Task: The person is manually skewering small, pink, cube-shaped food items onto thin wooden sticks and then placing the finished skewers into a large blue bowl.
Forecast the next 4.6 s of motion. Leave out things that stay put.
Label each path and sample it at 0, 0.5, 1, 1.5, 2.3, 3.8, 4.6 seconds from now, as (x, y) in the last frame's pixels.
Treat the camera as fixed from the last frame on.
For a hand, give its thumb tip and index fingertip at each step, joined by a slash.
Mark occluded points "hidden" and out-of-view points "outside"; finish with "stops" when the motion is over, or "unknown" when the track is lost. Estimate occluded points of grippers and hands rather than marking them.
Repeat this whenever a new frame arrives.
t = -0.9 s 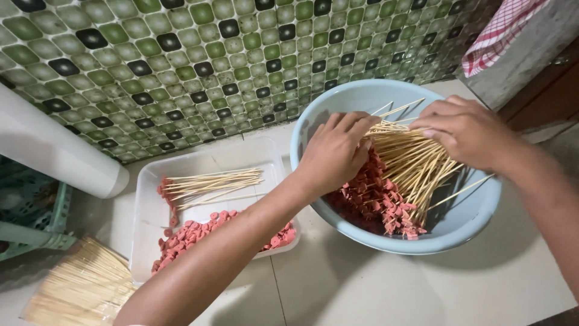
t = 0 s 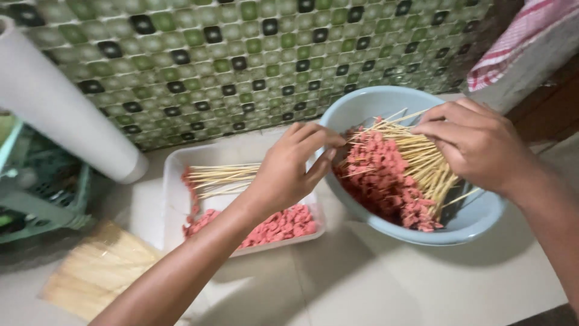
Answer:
left hand: (333, 151)/(343, 144) (192, 167)/(205, 159) (178, 163)/(195, 162) (167, 164)/(191, 163) stops
right hand: (438, 127)/(415, 129) (262, 169)/(249, 165) (230, 183)/(228, 177) (241, 189)/(233, 177) (248, 191)/(239, 178) (244, 190)/(246, 188) (242, 197)/(243, 187)

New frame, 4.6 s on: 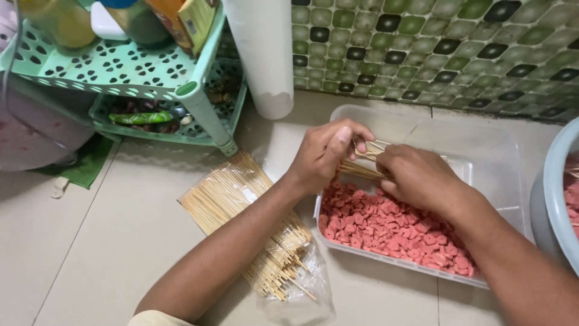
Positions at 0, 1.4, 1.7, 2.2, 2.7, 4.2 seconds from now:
bunch of wooden skewers tipped with pink food pieces: (367, 163) (429, 185) outside outside outside outside
left hand: (346, 128)/(371, 139) (436, 163)/(470, 124) outside outside outside outside
right hand: (382, 186)/(384, 174) (439, 197)/(439, 200) outside/(561, 249) outside outside outside

